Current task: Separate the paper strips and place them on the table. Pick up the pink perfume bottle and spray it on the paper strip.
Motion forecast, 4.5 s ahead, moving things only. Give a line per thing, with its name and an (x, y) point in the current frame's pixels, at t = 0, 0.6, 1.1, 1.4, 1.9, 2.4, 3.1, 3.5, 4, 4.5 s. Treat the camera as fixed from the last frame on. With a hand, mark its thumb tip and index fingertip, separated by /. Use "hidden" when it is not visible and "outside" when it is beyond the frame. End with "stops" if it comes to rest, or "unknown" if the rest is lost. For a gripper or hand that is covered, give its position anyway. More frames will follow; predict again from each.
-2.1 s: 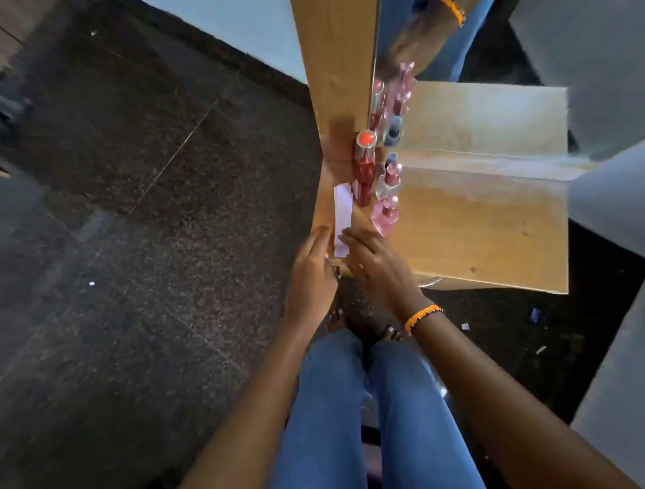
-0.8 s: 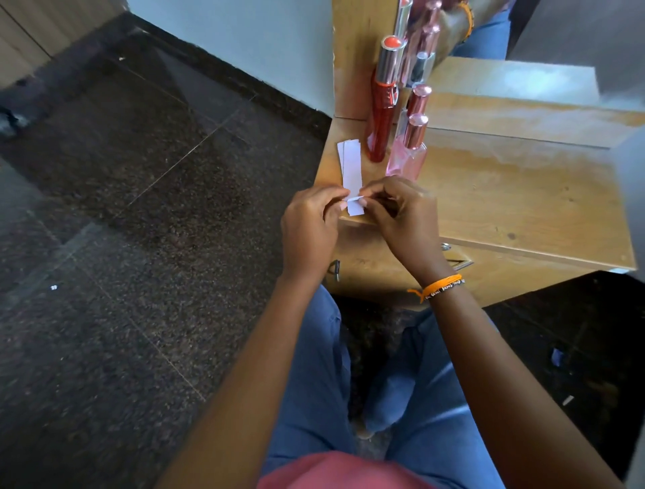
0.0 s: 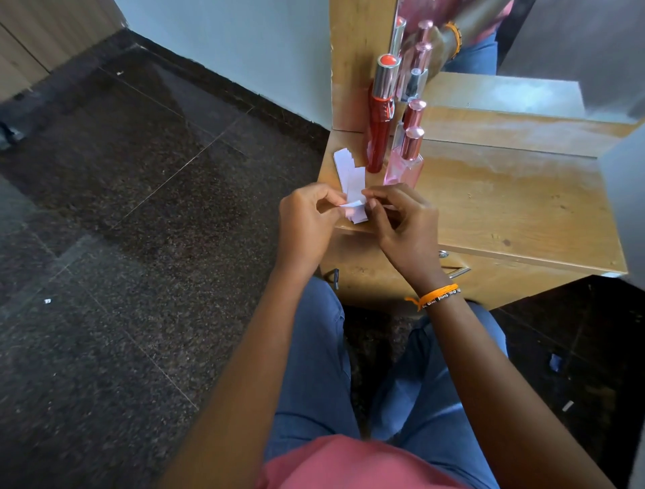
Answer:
white paper strip: (353, 204) (369, 198) (454, 204) (447, 203) (463, 211) (463, 211) (463, 211) (457, 204) (466, 215) (466, 218)
pink perfume bottle: (404, 168) (404, 168) (404, 168) (404, 172) (435, 174) (439, 176) (496, 197) (517, 205) (530, 216) (552, 234)
rose-gold cap of pink bottle: (412, 142) (412, 142) (412, 142) (414, 142) (467, 139) (515, 203) hidden hidden hidden hidden
left hand: (350, 210)/(347, 205) (360, 219)/(362, 224) (408, 205)/(392, 171) (420, 185)/(397, 145) (446, 180)/(435, 142) (443, 179)/(440, 143) (463, 178)/(472, 163) (443, 187)/(437, 165) (444, 181)/(449, 167) (448, 181)/(463, 177)
right hand: (375, 198)/(367, 191) (377, 188)/(368, 183) (450, 204)/(452, 191) (444, 208)/(447, 194) (447, 144)/(457, 136) (516, 207)/(507, 193) (476, 210)/(520, 144) (494, 214)/(556, 139) (530, 218)/(562, 136) (565, 202)/(535, 160)

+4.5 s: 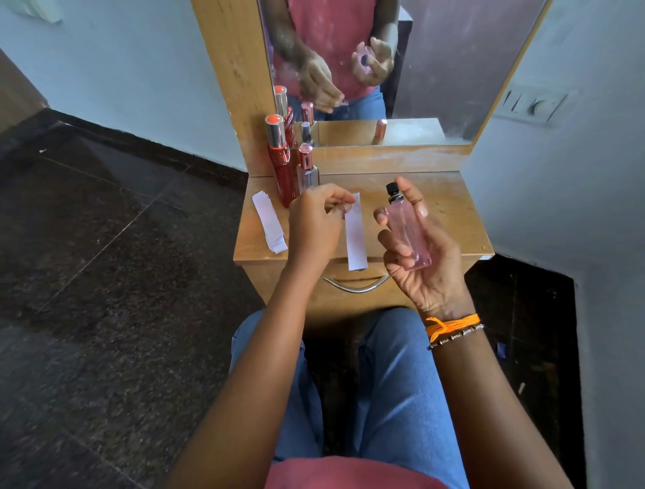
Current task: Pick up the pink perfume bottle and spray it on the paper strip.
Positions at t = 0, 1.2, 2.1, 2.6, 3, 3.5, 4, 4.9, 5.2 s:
white paper strip: (355, 232) (352, 233) (362, 246) (356, 227) (355, 224) (348, 218) stops
pink perfume bottle: (408, 232) (398, 244) (381, 229) (397, 225) (391, 227) (388, 218) (372, 218) (370, 225) (371, 226)
rose-gold cap of pink bottle: hidden hidden hidden hidden hidden hidden (400, 217) (385, 189) (383, 190)
left hand: (342, 206)/(353, 201) (343, 212)/(349, 192) (363, 225)/(361, 194) (354, 218)/(353, 190) (341, 212)/(349, 190) (393, 244)/(399, 225) (373, 235)/(377, 219) (367, 240)/(376, 221) (368, 242)/(377, 224)
right hand: (404, 207)/(389, 180) (377, 220)/(388, 194) (356, 227)/(362, 201) (380, 220)/(385, 192) (376, 225)/(379, 196) (388, 191)/(400, 172) (401, 221)/(392, 209) (370, 189)/(384, 176) (378, 194)/(385, 163)

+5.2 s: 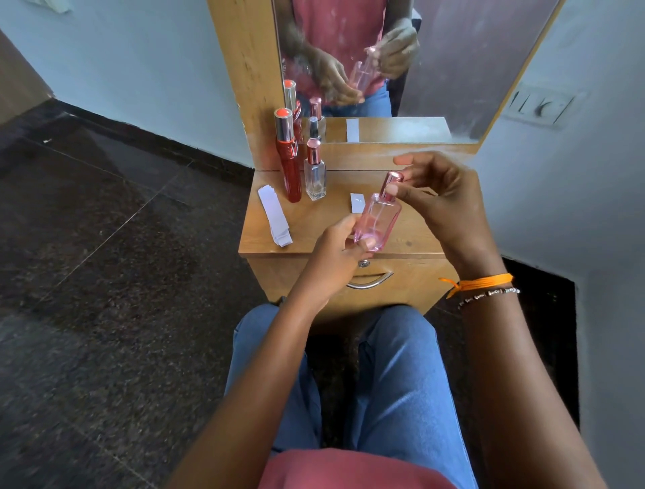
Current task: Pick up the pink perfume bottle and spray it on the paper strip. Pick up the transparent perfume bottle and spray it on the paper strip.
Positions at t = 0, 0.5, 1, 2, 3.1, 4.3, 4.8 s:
white paper strip: hidden hidden hidden (272, 215) (273, 202) (281, 190) (306, 209)
pink perfume bottle: (377, 222) (384, 190) (359, 180) stops
rose-gold cap of pink bottle: (391, 186) (404, 159) (365, 153) stops
left hand: (374, 237)/(383, 219) (357, 226)/(358, 205) (343, 233)/(352, 213) (260, 239)/(264, 212) (273, 232)/(264, 208) (264, 221)/(274, 203) (301, 204)/(303, 210)
right hand: (386, 189)/(394, 158) (390, 194)/(390, 168) (368, 183)/(363, 154) (293, 231)/(282, 229) (288, 225)/(291, 224) (299, 198)/(304, 207) (324, 196)/(323, 192)

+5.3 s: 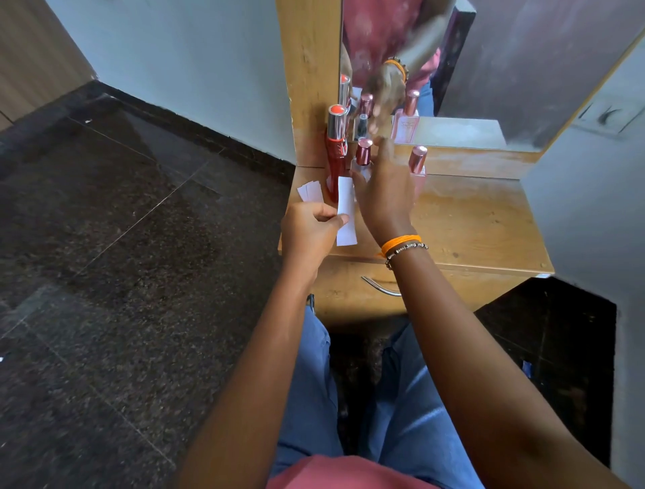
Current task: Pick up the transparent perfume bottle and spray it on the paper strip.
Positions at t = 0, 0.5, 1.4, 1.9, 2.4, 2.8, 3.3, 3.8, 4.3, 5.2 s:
white paper strip: (347, 211) (365, 219) hidden hidden hidden (369, 230) (369, 214) (373, 217) (387, 227) (395, 232)
transparent perfume bottle: (361, 174) (397, 200) (395, 212) (400, 223) (408, 223) (418, 228) (418, 226) (419, 228) (418, 235) (420, 223)
rose-gold cap of transparent bottle: (364, 152) (407, 170) (421, 181) (449, 207) hidden hidden hidden hidden hidden hidden
left hand: (345, 215)/(344, 216) (363, 221)/(364, 217) (408, 216)/(407, 189) (408, 230)/(405, 203) (413, 225)/(404, 194) (354, 214)/(367, 197) (365, 222)/(356, 198) (362, 222)/(364, 197) (389, 221)/(389, 212) (398, 235)/(397, 212)
right hand: (358, 163)/(376, 143) (394, 188)/(417, 156) (396, 189)/(416, 177) (448, 209)/(445, 192) (431, 205)/(436, 180) (412, 220)/(425, 186) (410, 219)/(427, 180) (413, 222)/(428, 181) (418, 217)/(426, 178) (408, 233)/(400, 189)

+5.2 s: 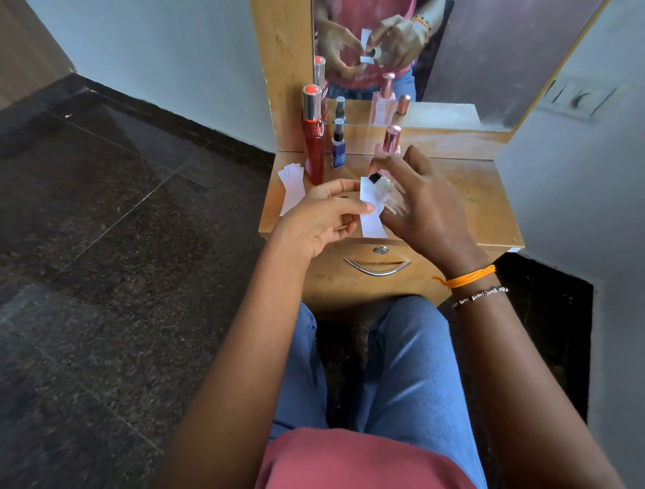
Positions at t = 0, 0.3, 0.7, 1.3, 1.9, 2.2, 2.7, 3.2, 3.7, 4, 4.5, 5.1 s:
white paper strip: (371, 209) (374, 210) (375, 210) (380, 217) (398, 224) (410, 219) (407, 215) (412, 207) stops
transparent perfume bottle: (393, 199) (394, 198) (396, 199) (462, 206) (446, 208) (466, 203) (471, 201) (462, 206) (459, 207) (448, 211) (425, 219) (428, 215)
rose-gold cap of transparent bottle: hidden hidden hidden (418, 213) (425, 208) (442, 201) (443, 195) (436, 200) (434, 199) (417, 194) (426, 194) (444, 171)
left hand: (373, 211)/(373, 189) (377, 212)/(376, 190) (378, 212)/(378, 187) (382, 215)/(375, 202) (397, 219)/(394, 211) (409, 211)/(406, 202) (397, 209)/(397, 195) (407, 207)/(403, 186) (438, 197)/(435, 191) (420, 176)/(419, 182) (430, 174)/(424, 182) (431, 222)/(430, 194)
right hand: (382, 209)/(373, 166) (385, 208)/(375, 166) (386, 208)/(376, 165) (434, 192)/(448, 174) (419, 207)/(433, 188) (436, 201)/(453, 180) (438, 195)/(457, 172) (430, 201)/(449, 179) (429, 200)/(450, 170) (408, 215)/(448, 164) (389, 223)/(430, 164) (445, 164)/(442, 158)

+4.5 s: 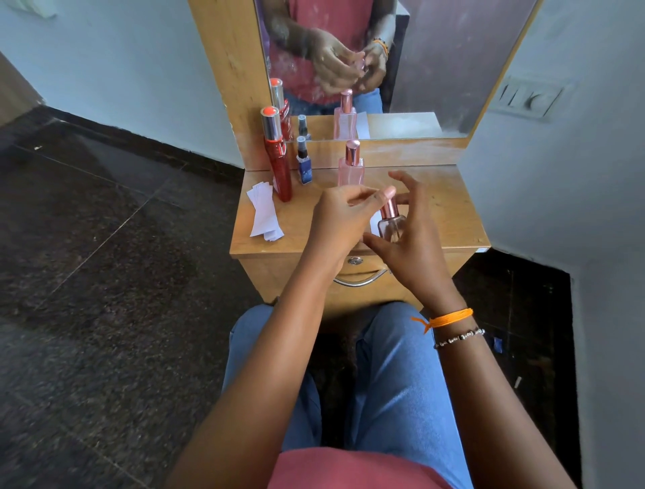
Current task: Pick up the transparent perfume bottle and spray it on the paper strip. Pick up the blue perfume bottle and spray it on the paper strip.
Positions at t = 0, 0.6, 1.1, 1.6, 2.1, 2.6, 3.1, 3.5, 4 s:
transparent perfume bottle: (391, 229) (393, 225) (391, 213) (382, 212) (389, 184) (378, 185) stops
rose-gold cap of transparent bottle: (388, 205) (400, 182) (405, 174) (392, 173) (397, 153) (384, 156) stops
left hand: (390, 185)/(386, 193) (396, 231)/(393, 204) (397, 224)/(391, 187) (392, 217)/(374, 180) (347, 211)/(352, 194) (346, 212)/(355, 202) (262, 221)/(282, 208) (232, 233)/(247, 215) (234, 229)/(249, 213)
right hand: (357, 235)/(389, 175) (402, 175)/(398, 169) (388, 180)/(406, 162) (388, 194)/(393, 169) (393, 182)/(411, 152) (380, 184)/(396, 159) (306, 215)/(303, 211) (262, 235)/(259, 215) (260, 230)/(262, 222)

